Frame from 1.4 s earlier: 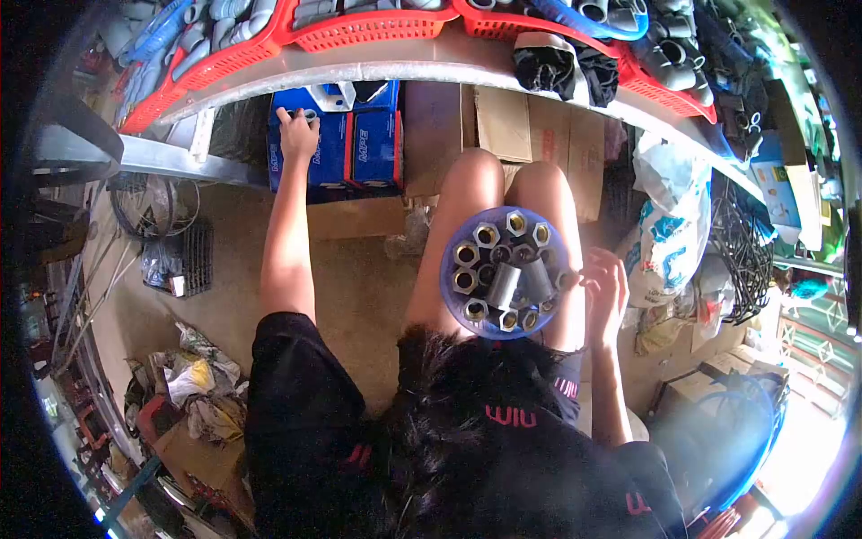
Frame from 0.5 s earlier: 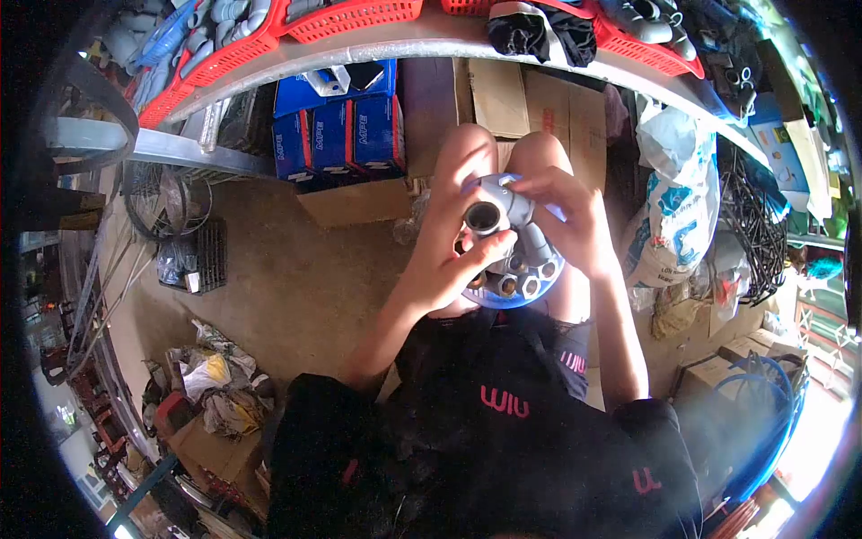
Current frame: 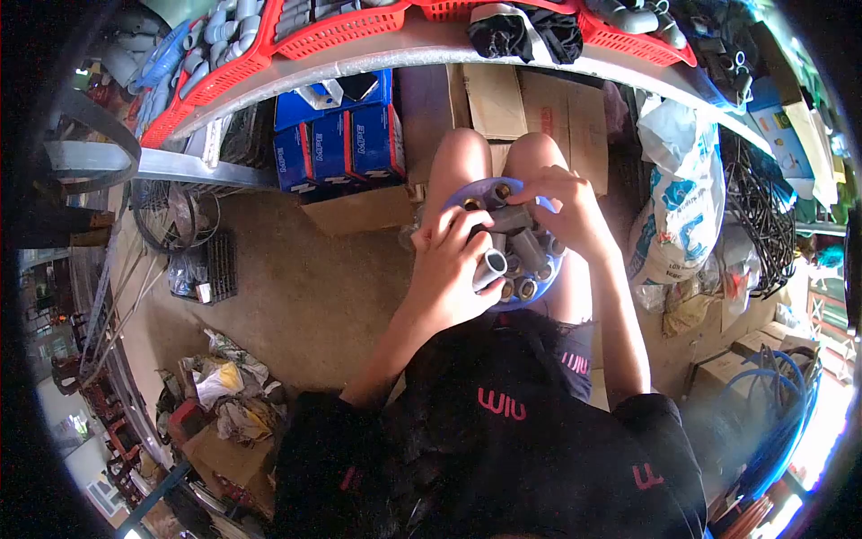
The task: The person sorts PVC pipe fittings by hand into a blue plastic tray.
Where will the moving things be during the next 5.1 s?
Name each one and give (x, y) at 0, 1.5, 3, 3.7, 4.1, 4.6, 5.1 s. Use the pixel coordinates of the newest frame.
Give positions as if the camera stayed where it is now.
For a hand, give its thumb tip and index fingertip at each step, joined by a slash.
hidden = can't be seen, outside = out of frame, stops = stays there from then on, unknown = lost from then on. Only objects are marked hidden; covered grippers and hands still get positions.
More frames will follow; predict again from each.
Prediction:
grey PVC threaded adapter: (489, 267) (535, 271) (518, 267) stops
left hand: (496, 281)/(486, 248) (498, 286)/(454, 214) (493, 280)/(494, 231) (507, 270)/(498, 207) (508, 271)/(499, 206) (506, 271)/(497, 206) (514, 276)/(501, 201)
right hand: (533, 210)/(518, 197) (541, 297)/(552, 260) (526, 286)/(536, 270) (518, 285)/(523, 235) (531, 277)/(535, 226) (534, 255)/(539, 229) (537, 262)/(554, 208)

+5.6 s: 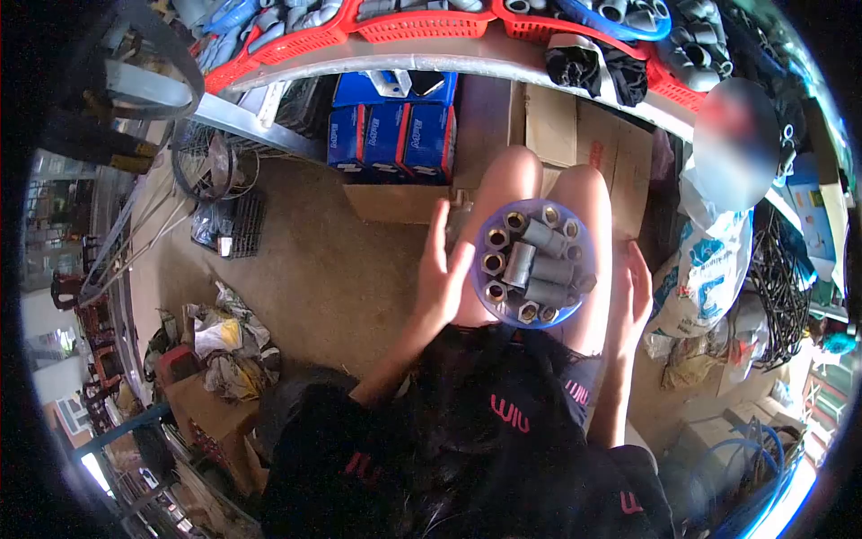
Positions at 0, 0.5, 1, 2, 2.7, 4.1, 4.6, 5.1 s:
round blue tray of brass-threaded fittings: (533, 264) (535, 261) (443, 220) (462, 177) (663, 222) (628, 148) stops
grey PVC threaded adapter: (545, 292) (545, 289) (449, 242) (462, 202) (655, 236) hidden hidden hidden
grey PVC threaded adapter: (544, 239) (544, 233) (431, 189) (445, 151) (668, 210) hidden hidden hidden
left hand: (471, 244)/(445, 203) (473, 235)/(484, 220) (369, 214)/(395, 199) (382, 165)/(415, 149) (639, 156)/(644, 173) (544, 184)/(532, 169) (711, 185)/(711, 174) (694, 522)/(710, 501)
right hand: (627, 269)/(630, 246) (589, 286)/(590, 266) (512, 218)/(505, 196) (522, 194)/(515, 164) (670, 270)/(682, 242) (618, 167)/(629, 169) (582, 292)/(602, 294) (612, 314)/(636, 306)

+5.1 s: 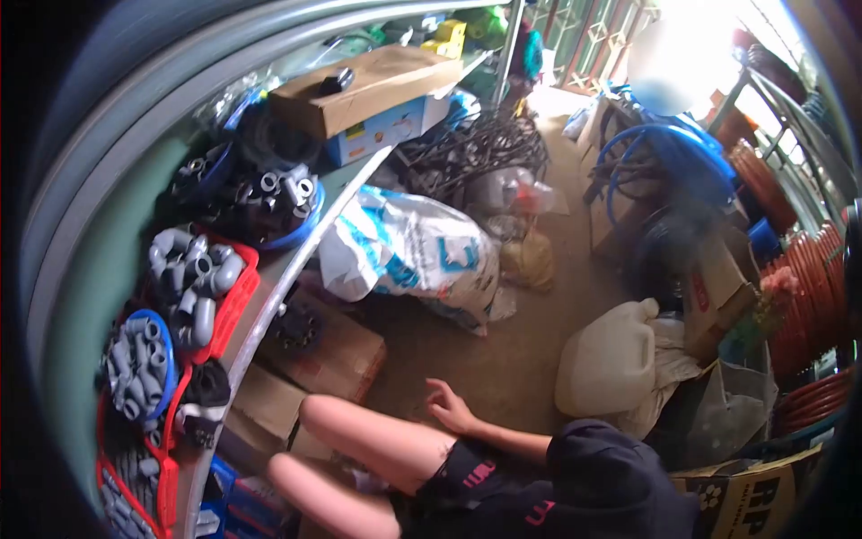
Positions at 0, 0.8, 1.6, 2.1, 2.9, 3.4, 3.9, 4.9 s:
left hand: outside (355, 423)/(353, 422) (338, 464)/(341, 451) unknown
right hand: (431, 407)/(429, 380) (359, 442)/(338, 408) (354, 437)/(334, 409) (363, 444)/(337, 426) (362, 462)/(336, 448) (447, 511)/(424, 512) outside (382, 536)/outside

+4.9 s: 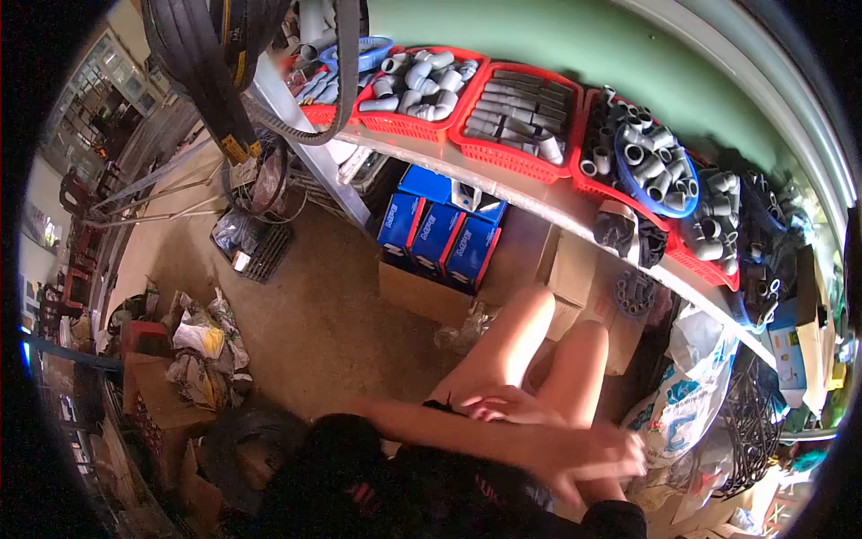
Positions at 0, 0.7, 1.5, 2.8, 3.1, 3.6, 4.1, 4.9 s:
blue basket of grey PVC tees: (656, 168) (656, 168) (656, 168) (661, 170) (665, 169) (670, 177) (565, 287) (448, 248)
left hand: (580, 503)/(639, 468) outside (560, 270)/(568, 279) (642, 188)/(640, 194) (639, 180)/(631, 189) (627, 183)/(612, 192) (480, 310)/(497, 253) (424, 277)/(417, 248)
right hand: (484, 402)/(468, 401) (501, 386)/(483, 384) (562, 404)/(565, 388) (568, 397)/(569, 384) (567, 397)/(568, 385) (565, 396)/(566, 382) (566, 393)/(567, 378) (556, 389)/(556, 377)

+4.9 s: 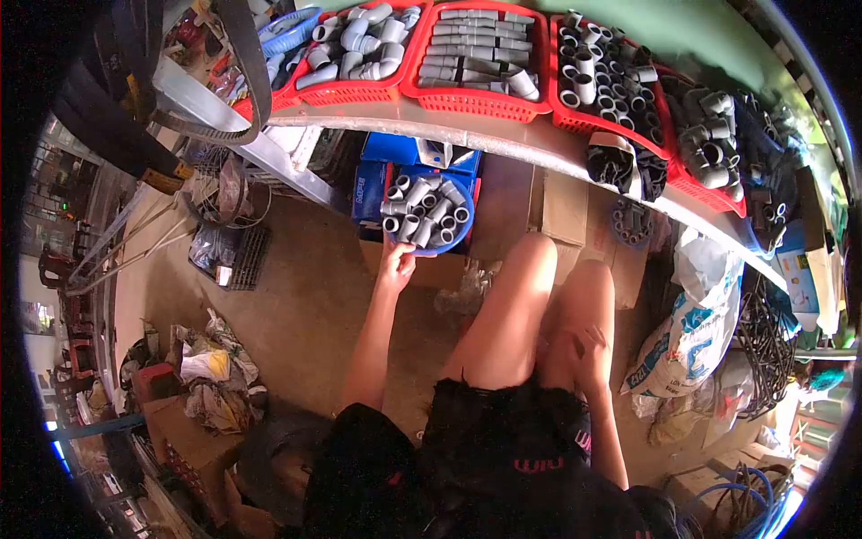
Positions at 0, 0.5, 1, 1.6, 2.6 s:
blue basket of grey PVC tees: (427, 213) (456, 226) (495, 38) (474, 37) (486, 42)
black cloth with white stripe: (626, 166) (626, 166) (626, 166) (620, 168) (622, 253)
left hand: (408, 248)/(394, 219) (403, 270)/(399, 220) (410, 63)/(431, 95) (421, 60)/(424, 64) (367, 55)/(361, 40)
right hand: (573, 344)/(570, 331) (552, 300)/(556, 265) (566, 35)/(536, 52) (603, 112)/(603, 105) (677, 277)/(665, 250)

